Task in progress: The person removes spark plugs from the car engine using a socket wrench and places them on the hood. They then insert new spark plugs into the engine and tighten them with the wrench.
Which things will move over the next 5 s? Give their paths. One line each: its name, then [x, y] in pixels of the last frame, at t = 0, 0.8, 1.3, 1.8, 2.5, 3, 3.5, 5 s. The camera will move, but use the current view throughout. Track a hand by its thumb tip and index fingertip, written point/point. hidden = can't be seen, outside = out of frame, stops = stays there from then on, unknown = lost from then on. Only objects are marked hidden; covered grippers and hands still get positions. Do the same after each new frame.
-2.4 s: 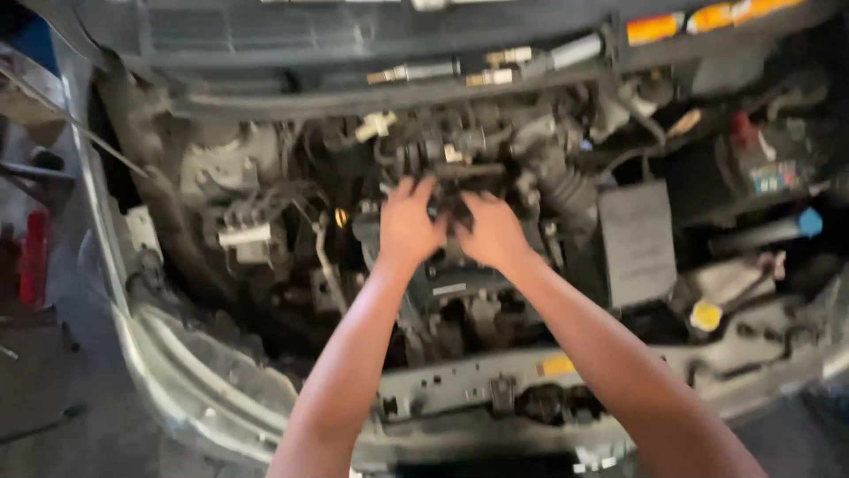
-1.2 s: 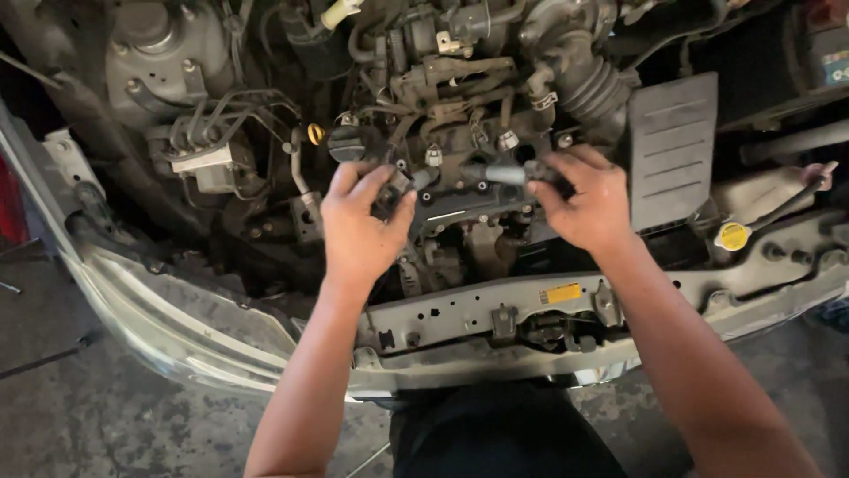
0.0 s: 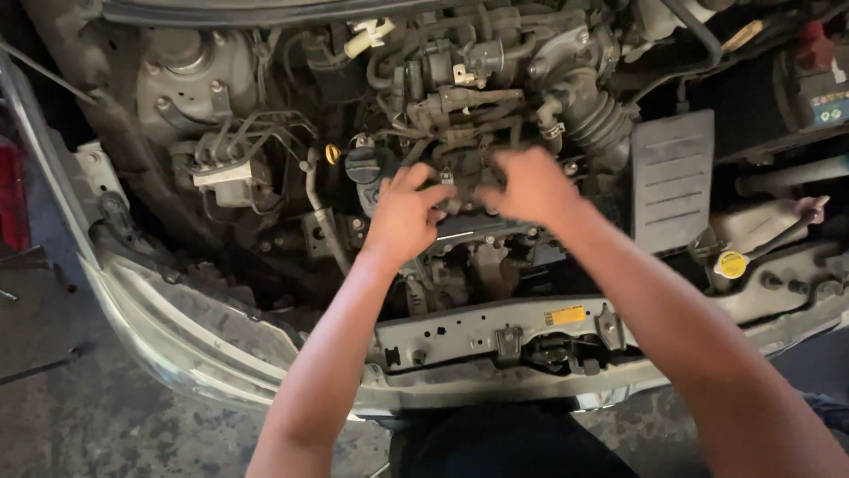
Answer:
black ignition coil: [435, 203] [424, 194] hidden hidden [425, 182] [425, 182] hidden hidden
black ignition coil: [490, 178] [454, 169] [459, 171] [496, 185] stops
black ignition coil: hidden hidden hidden [524, 184] [523, 185] [520, 180] [573, 176] [572, 171]
left hand: [440, 216]/[452, 199] [449, 204]/[420, 181] [449, 215]/[444, 190] [451, 214]/[438, 181] [452, 209]/[438, 177] [453, 209]/[436, 178] [501, 191]/[499, 166] [513, 158]/[518, 138]
right hand: [484, 205]/[498, 184] [453, 179]/[444, 166] [454, 178]/[444, 157] [487, 213]/[498, 190] [487, 200]/[508, 205] [485, 202]/[505, 204] [559, 174]/[562, 165] [573, 174]/[575, 144]

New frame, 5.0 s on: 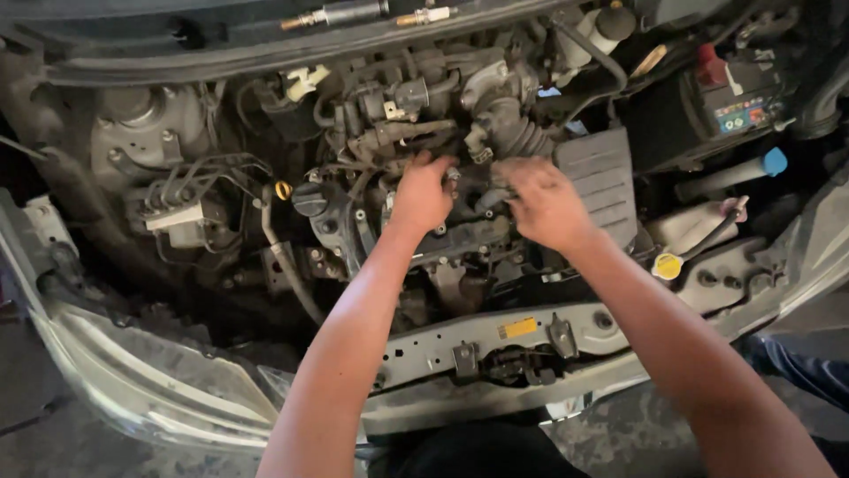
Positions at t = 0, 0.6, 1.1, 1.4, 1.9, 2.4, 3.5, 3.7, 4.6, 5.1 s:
black ignition coil: [497, 191] [483, 198] stops
small metal bolt: hidden hidden hidden hidden hidden hidden outside outside outside [493, 145]
left hand: [452, 182]/[455, 163] [452, 182]/[457, 162] [466, 187]/[465, 167] [469, 191]/[468, 173] [461, 196]/[464, 172] [458, 188]/[459, 168] [375, 250]/[366, 238] [381, 248]/[373, 238] [389, 245]/[379, 233] [415, 238]/[412, 226]
right hand: [502, 193]/[497, 166] [480, 210]/[484, 185] [483, 212]/[491, 208] [477, 213]/[488, 207] [482, 218]/[489, 202] [489, 211]/[494, 203] outside outside outside [500, 149]/[500, 146]

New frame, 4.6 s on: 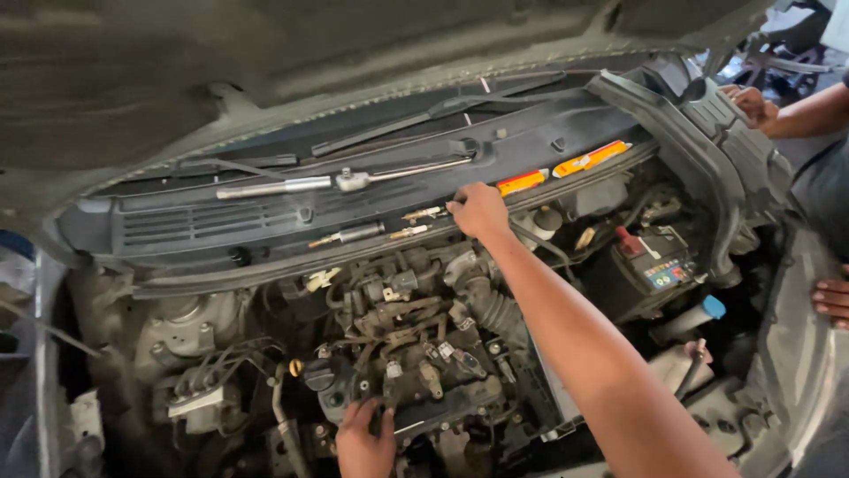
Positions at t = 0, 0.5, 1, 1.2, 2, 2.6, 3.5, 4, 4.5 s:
small metal bolt: [451, 206] [468, 313] hidden hidden hidden hidden hidden hidden hidden
left hand: [389, 410]/[380, 398] [412, 401]/[409, 389] [466, 365]/[470, 358] [463, 363]/[469, 361] [463, 363]/[470, 358] [463, 364]/[472, 360] [445, 209]/[452, 198] [447, 206]/[447, 207] [445, 205]/[456, 191]
right hand: [447, 203]/[457, 212] [476, 316]/[476, 313] [500, 374]/[491, 361] [496, 383]/[491, 373] [485, 374]/[492, 365] [476, 387]/[493, 372] [481, 374]/[497, 378] [485, 375]/[499, 382] [478, 378]/[506, 388]

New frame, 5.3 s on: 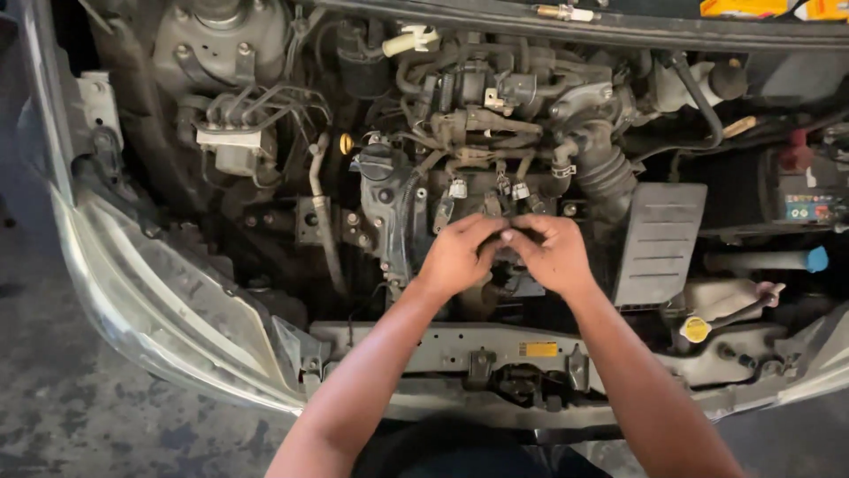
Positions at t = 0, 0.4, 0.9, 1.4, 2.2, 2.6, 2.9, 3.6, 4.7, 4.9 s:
small metal bolt: [503, 234] [505, 233] [508, 223] [651, 4] outside [541, 192] [503, 231] hidden hidden hidden
left hand: [500, 240]/[507, 224] [480, 219]/[493, 214] [487, 212]/[496, 214] [477, 225]/[498, 218] [481, 224]/[497, 218] stops
right hand: [505, 232]/[505, 223] [506, 233]/[506, 224] [513, 218]/[512, 207] [654, 1]/outside [628, 0]/outside [540, 187]/[544, 180] [510, 230]/[509, 225] [492, 238]/[499, 237] [495, 241]/[500, 231] [499, 242]/[499, 235]

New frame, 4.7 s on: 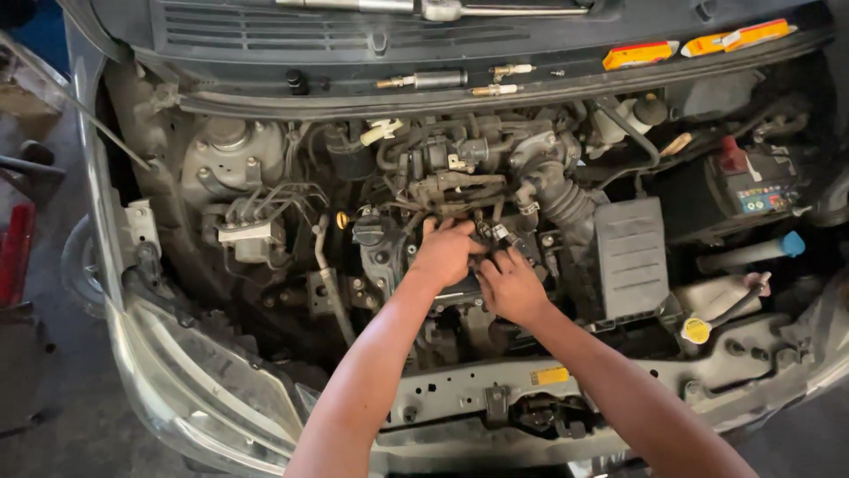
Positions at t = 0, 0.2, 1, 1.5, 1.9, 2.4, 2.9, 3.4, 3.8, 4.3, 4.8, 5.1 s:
left hand: [473, 264]/[477, 258] [473, 261]/[479, 257] [464, 258]/[473, 256] [513, 75]/[488, 92] [513, 77]/[496, 94] [505, 75]/[495, 92] [510, 70]/[494, 90] [516, 69]/[492, 84] [509, 67]/[496, 88] [505, 70]/[498, 82] [502, 64]/[489, 79] [490, 65]/[478, 80]
right hand: [484, 277]/[486, 267] [486, 276]/[485, 270] [479, 276]/[487, 262] [466, 274]/[485, 272] [471, 274]/[488, 269] stops

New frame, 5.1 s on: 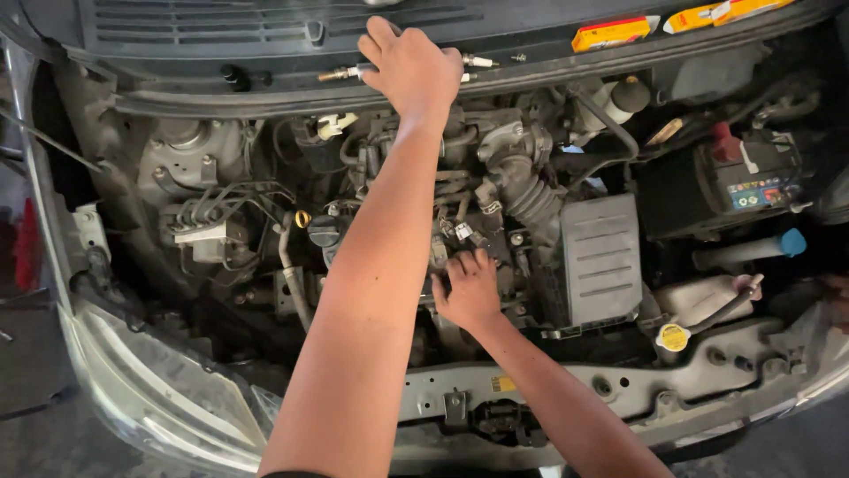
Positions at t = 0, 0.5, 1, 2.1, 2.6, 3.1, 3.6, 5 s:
small metal bolt: hidden [371, 132] [388, 280] [384, 282] hidden hidden hidden hidden
left hand: [441, 53]/[427, 70] [370, 129]/[371, 137] [393, 287]/[382, 272] [394, 263]/[408, 238] stops
right hand: [435, 274]/[452, 271] [442, 276]/[450, 274] [400, 289]/[390, 274] [386, 284]/[383, 279] [394, 288]/[407, 282] [384, 283]/[401, 295] [381, 284]/[408, 284] [380, 280]/[397, 297]

